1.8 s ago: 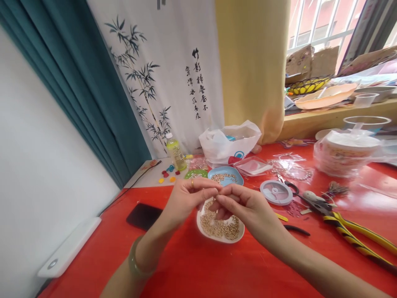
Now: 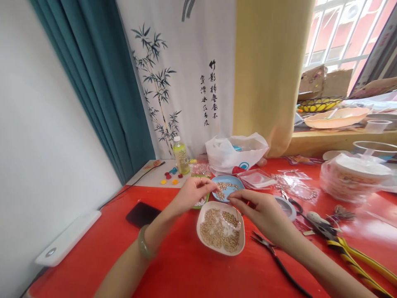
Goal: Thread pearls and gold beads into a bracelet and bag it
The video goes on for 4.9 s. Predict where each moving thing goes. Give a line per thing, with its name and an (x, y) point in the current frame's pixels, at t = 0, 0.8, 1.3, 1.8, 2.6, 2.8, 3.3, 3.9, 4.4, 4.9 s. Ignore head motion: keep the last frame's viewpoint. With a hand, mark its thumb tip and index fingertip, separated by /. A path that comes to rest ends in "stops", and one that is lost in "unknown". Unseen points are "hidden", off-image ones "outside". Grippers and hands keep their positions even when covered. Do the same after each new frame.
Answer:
pearl and gold bead bracelet strand: (230, 219) (249, 208) (244, 209) (239, 207) (241, 223) (243, 220) (245, 227) (237, 225) (238, 229) (231, 220)
left hand: (217, 186)/(218, 191) (234, 192)/(239, 195) (244, 188)/(242, 184) (244, 181)/(242, 182) (235, 183)/(233, 179) (234, 184)/(232, 180) (237, 188)/(234, 179) (237, 191)/(235, 179) (237, 192)/(236, 178) (237, 191)/(235, 184)
right hand: (231, 199)/(227, 204) (253, 180)/(249, 181) (254, 180)/(250, 180) (251, 181)/(246, 182) (240, 192)/(241, 201) (240, 193)/(241, 202) (241, 196)/(240, 203) (238, 195)/(239, 203) (239, 194)/(239, 200) (238, 191)/(244, 191)

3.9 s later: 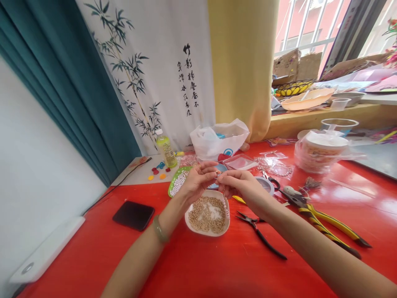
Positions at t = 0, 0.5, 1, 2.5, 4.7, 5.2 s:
pearl and gold bead bracelet strand: (226, 208) (227, 212) (219, 204) (221, 202) (208, 217) (208, 217)
left hand: (217, 175)/(216, 164) (217, 176)/(217, 163) (217, 175)/(216, 169) (225, 181)/(223, 178) unknown
right hand: (218, 178)/(219, 186) (218, 177)/(218, 183) (217, 174)/(224, 174) (225, 169)/(228, 173) unknown

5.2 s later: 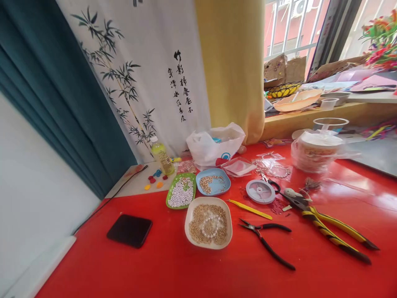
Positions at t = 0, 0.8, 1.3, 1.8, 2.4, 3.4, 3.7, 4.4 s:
pearl and gold bead bracelet strand: (210, 227) (209, 229) (211, 218) (208, 219) (207, 221) (191, 215) (207, 233) (207, 240)

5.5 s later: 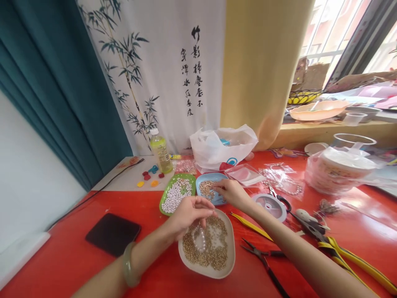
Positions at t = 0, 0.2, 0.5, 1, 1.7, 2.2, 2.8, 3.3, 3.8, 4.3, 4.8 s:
pearl and gold bead bracelet strand: (199, 238) (200, 238) (196, 238) (195, 238) (199, 246) (197, 240) stops
left hand: (214, 212)/(214, 209) (214, 211)/(213, 209) (213, 208)/(212, 205) (215, 208)/(210, 202) (218, 223)/(217, 220) (182, 192)/(185, 191) (186, 197)/(187, 196) (208, 202)/(207, 199) (214, 212)/(211, 208) (216, 216)/(212, 212) (214, 214)/(218, 212)
right hand: (216, 188)/(214, 195) (217, 192)/(213, 195) (216, 192)/(214, 193) (218, 209)/(216, 209) (226, 203)/(223, 205) (224, 201)/(223, 205) (223, 202)/(222, 206) (222, 210)/(220, 215) (221, 218)/(219, 224) (216, 219)/(215, 224) (224, 217)/(212, 213)

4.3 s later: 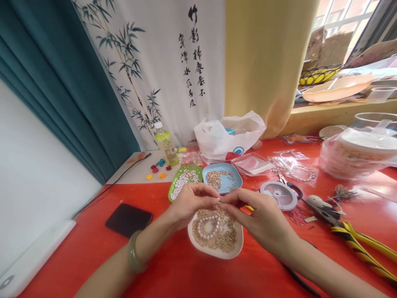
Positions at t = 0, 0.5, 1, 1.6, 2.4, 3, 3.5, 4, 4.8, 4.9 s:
pearl and gold bead bracelet strand: (208, 225) (206, 225) (208, 232) (210, 218) (185, 226) (188, 232) (187, 232) (188, 232) (225, 208) (225, 208)
left hand: (222, 202)/(219, 198) (221, 200)/(224, 199) (220, 216)/(217, 215) (216, 201)/(214, 202) (203, 185)/(206, 183) (212, 194)/(213, 191) (213, 196)/(213, 191) (215, 197)/(215, 192) (221, 203)/(227, 196) (222, 204)/(227, 198)
right hand: (222, 205)/(222, 210) (230, 203)/(218, 199) (227, 196)/(223, 199) (227, 191)/(228, 194) (217, 213)/(222, 212) (215, 218)/(220, 219) (216, 217)/(220, 218) (218, 216)/(221, 215) (225, 200)/(231, 195) (225, 201)/(228, 194)

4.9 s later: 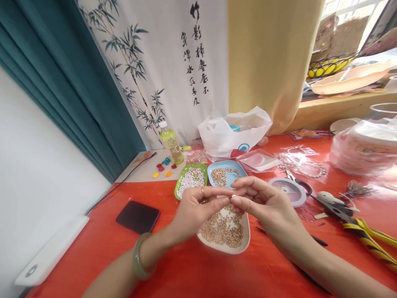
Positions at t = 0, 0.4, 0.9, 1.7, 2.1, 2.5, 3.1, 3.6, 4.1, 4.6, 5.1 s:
pearl and gold bead bracelet strand: (231, 204) (234, 208) (226, 213) (215, 219) (219, 192) (214, 185) (219, 188) (218, 186) (221, 190) stops
black-handled needle-nose pliers: (315, 241) (315, 241) (315, 241) (293, 226) (260, 211) (249, 201) (254, 199) (251, 195) (252, 200) (251, 203) (252, 200)
left hand: (228, 199)/(234, 194) (231, 205)/(236, 199) (236, 211)/(238, 206) (232, 199)/(230, 198) (223, 192)/(221, 190) (217, 185)/(217, 185) (220, 188)/(218, 188) (219, 186)/(218, 186) (222, 190)/(221, 189) stops
right hand: (231, 197)/(234, 190) (232, 200)/(235, 200) (240, 204)/(240, 206) (308, 245)/(288, 226) (259, 237)/(243, 195) (247, 223)/(233, 190) (243, 208)/(242, 214) (245, 206)/(233, 196) (247, 206)/(243, 213) (244, 206)/(247, 219) (248, 201)/(246, 189)

